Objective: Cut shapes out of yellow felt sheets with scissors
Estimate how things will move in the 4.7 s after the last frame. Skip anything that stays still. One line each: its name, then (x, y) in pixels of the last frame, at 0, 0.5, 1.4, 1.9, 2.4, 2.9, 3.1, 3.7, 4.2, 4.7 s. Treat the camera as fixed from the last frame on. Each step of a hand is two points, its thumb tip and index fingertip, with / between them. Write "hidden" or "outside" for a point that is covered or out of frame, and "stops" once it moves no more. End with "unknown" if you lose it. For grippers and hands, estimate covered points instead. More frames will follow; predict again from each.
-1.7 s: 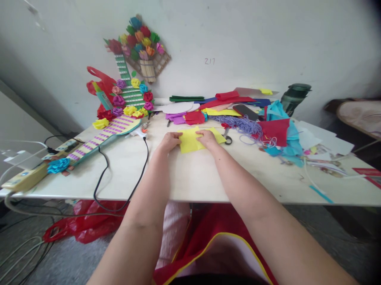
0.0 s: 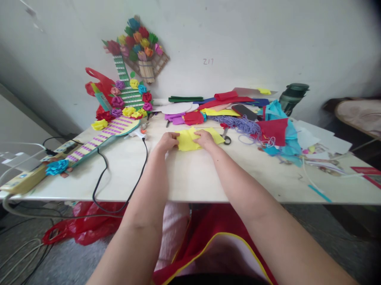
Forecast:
right hand: (194, 140)/(193, 134) (193, 141)/(193, 133) (192, 141)/(193, 133) (192, 141)/(192, 134) (192, 141)/(192, 134) (195, 140)/(194, 134) (195, 140)/(194, 134) (196, 141)/(195, 133) (193, 139)/(189, 137) (183, 146)/(186, 137)

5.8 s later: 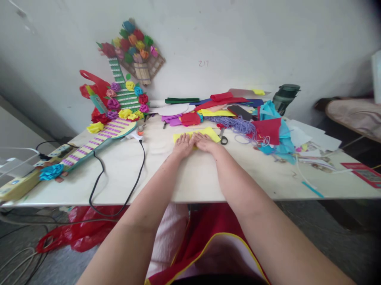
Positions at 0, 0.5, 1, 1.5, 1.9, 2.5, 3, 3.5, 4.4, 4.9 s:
left hand: (193, 140)/(190, 135) (192, 141)/(185, 137) (166, 141)/(161, 135) (176, 143)/(170, 140) (172, 143)/(171, 141) (172, 141)/(170, 141) (172, 142)/(169, 141) (172, 142)/(168, 140) (170, 140)/(166, 135) unknown
right hand: (193, 141)/(191, 135) (192, 142)/(191, 135) (190, 143)/(191, 135) (188, 142)/(190, 132) (181, 148)/(181, 139) unknown

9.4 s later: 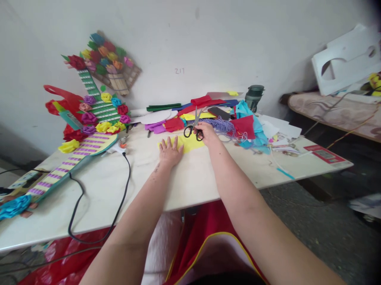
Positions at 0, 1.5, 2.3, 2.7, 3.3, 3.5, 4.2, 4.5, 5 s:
yellow felt sheet: (186, 143) (181, 146) (181, 146) (181, 146) (181, 146) (181, 146) (176, 147) stops
black-handled scissors: (195, 128) (179, 128) (199, 128) (204, 134) (203, 139) (207, 136) stops
left hand: (182, 144)/(175, 136) (176, 134)/(175, 140) (166, 146)/(155, 147) (166, 147)/(155, 149) (166, 148)/(156, 149) (166, 148)/(157, 149) (164, 149)/(157, 149) (163, 149)/(158, 149) (163, 149)/(160, 146)
right hand: (194, 127)/(195, 126) (177, 134)/(176, 129) (200, 131)/(201, 131) (206, 134)/(209, 133) (207, 134)/(209, 131) (191, 132)/(190, 128) (178, 147)/(174, 143) unknown

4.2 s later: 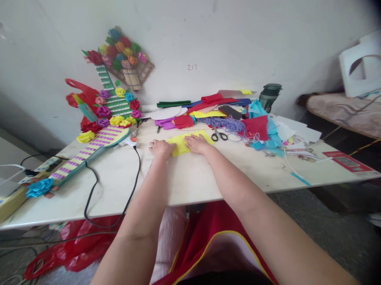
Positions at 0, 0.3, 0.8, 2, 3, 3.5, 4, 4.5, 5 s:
yellow felt sheet: (185, 143) (186, 143) (186, 142) (190, 139) stops
left hand: (173, 145)/(165, 145) (172, 144)/(167, 144) (171, 145)/(169, 142) (174, 143)/(165, 135) (175, 141)/(172, 136) (176, 142)/(173, 136) (174, 144)/(173, 145) (178, 146)/(176, 145) (177, 145)/(177, 145)

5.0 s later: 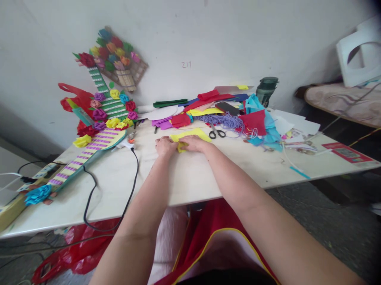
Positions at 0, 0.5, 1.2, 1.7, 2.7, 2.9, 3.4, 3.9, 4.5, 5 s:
left hand: (175, 145)/(175, 145) (174, 144)/(174, 144) (179, 141)/(180, 142) (179, 142)/(180, 143) (183, 143)/(178, 145) stops
right hand: (181, 147)/(177, 142) (182, 145)/(178, 142) (183, 145)/(180, 142) (184, 145)/(181, 141) (185, 146)/(180, 142) (186, 146)/(181, 141) (185, 145)/(183, 136) (184, 145)/(183, 136) (187, 135)/(185, 136) (188, 135)/(186, 137)

